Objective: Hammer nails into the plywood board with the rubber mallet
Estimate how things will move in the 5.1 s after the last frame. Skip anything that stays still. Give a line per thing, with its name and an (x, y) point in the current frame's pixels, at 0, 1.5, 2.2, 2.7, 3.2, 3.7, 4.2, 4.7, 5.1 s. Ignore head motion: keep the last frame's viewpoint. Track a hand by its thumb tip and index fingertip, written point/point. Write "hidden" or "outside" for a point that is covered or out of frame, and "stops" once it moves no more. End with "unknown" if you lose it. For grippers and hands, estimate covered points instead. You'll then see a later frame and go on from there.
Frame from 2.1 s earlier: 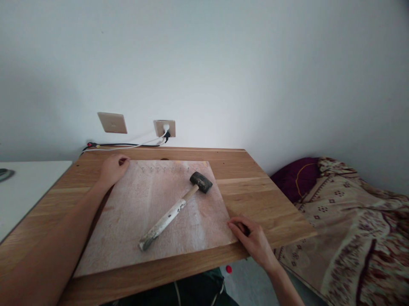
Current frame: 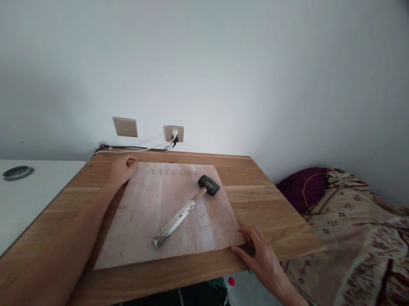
plywood board: (173, 209) (183, 198) stops
left hand: (135, 162)/(137, 161) (157, 161)/(159, 159) (157, 165)/(161, 163) (161, 166)/(165, 167) (160, 165)/(165, 166) (167, 161)/(171, 163) (168, 164)/(171, 164) stops
right hand: (234, 243)/(236, 232) (209, 160)/(208, 158) (209, 162)/(208, 160) (207, 165)/(206, 162) (209, 166)/(206, 162) (211, 165)/(206, 162) (205, 163)/(199, 159) (203, 163)/(198, 159) (202, 164)/(197, 163)

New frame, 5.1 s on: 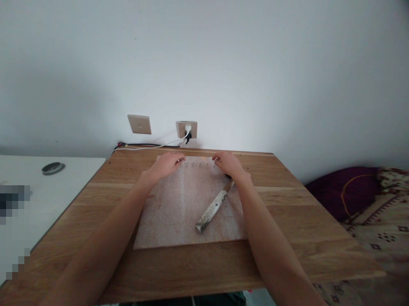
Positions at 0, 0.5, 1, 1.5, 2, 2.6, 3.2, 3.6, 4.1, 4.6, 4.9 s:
left hand: (181, 163)/(185, 163) (181, 163)/(184, 165) (182, 163)/(184, 166) (181, 164)/(185, 165) (180, 153)/(180, 152) (186, 156)/(188, 155) (185, 157)/(184, 156) (187, 165)/(189, 163) (187, 163)/(186, 164) (184, 153)/(181, 155) (191, 162)/(193, 163)
right hand: (217, 161)/(212, 160) (216, 163)/(211, 161) (216, 164)/(212, 162) (217, 163)/(212, 164) (216, 164)/(211, 164) (221, 140)/(220, 140) (207, 157)/(207, 159) (209, 165)/(208, 165) (208, 147)/(210, 154) (201, 164)/(200, 165) (206, 148)/(207, 153)

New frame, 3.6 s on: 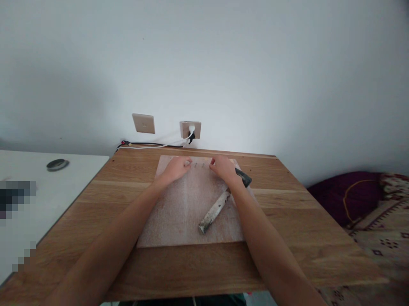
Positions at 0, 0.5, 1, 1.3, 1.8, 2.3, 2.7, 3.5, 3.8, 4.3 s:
left hand: (189, 164)/(192, 163) (190, 163)/(189, 164) (187, 153)/(184, 155) (194, 162)/(195, 163) (200, 163)/(195, 164) (190, 161)/(196, 161) (199, 161)/(202, 160) (190, 154)/(198, 159) (189, 156)/(201, 160) (189, 158)/(201, 161)
right hand: (211, 165)/(211, 166) (211, 148)/(213, 154) (203, 164)/(202, 166) (209, 148)/(210, 153) (210, 146)/(215, 154) (206, 161)/(207, 167) (191, 161)/(189, 163) (196, 173)/(191, 171) (198, 174)/(192, 173) (198, 175)/(192, 175)

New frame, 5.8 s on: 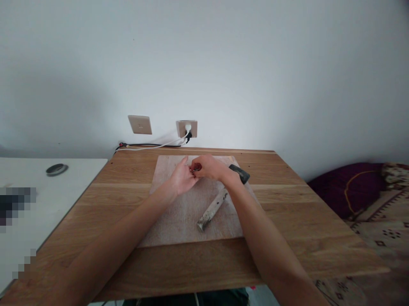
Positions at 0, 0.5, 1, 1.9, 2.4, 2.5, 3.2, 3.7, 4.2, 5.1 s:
bunch of small nails: (194, 170) (201, 166) (198, 174) (200, 176) (200, 177) (200, 177) (202, 179) (200, 180) stops
left hand: (189, 158)/(201, 159) (190, 156)/(196, 159) (182, 151)/(185, 151) (182, 151)/(185, 151) (182, 152)/(186, 152) (182, 151)/(186, 152) (182, 152)/(186, 153) (182, 152)/(186, 153) (183, 153)/(187, 154) (203, 199)/(205, 200)

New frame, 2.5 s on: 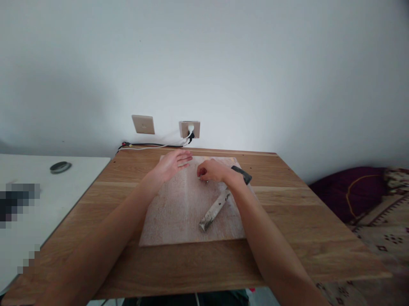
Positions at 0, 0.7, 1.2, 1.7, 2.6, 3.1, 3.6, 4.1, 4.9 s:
left hand: (184, 152)/(189, 153) (185, 152)/(189, 153) (185, 152)/(189, 153) (185, 153)/(189, 154) (205, 200)/(207, 200) (194, 189)/(195, 193) (191, 181)/(193, 185) (189, 177)/(193, 176) (194, 180)/(197, 179)
right hand: (204, 178)/(198, 178) (203, 177)/(198, 178) (201, 175)/(198, 177) (201, 178)/(197, 180) (201, 176)/(198, 178) (202, 175)/(199, 176) (203, 176)/(199, 174) (212, 179)/(206, 173) (207, 172)/(200, 169)

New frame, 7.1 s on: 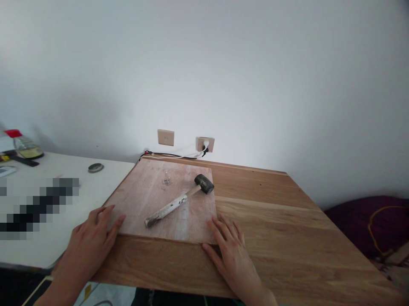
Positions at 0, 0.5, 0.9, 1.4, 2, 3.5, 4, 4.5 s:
plywood board: (164, 197) (200, 209) (217, 213) stops
rubber mallet with white handle: (183, 199) (183, 199) (183, 199) (241, 216) (284, 229) (281, 218) (275, 212) (267, 207)
left hand: (109, 226)/(123, 218) (149, 245)/(157, 238) (165, 228)/(169, 220) (194, 197)/(197, 194) (223, 202)/(226, 201) (235, 184)/(239, 184) (235, 185)/(238, 184) (233, 185)/(238, 179)
right hand: (207, 244)/(207, 223) (251, 246)/(251, 231) (265, 243)/(264, 230) (224, 223)/(221, 226) (272, 240)/(269, 222) (265, 220)/(265, 225) (260, 213)/(262, 217) (256, 207)/(253, 204)

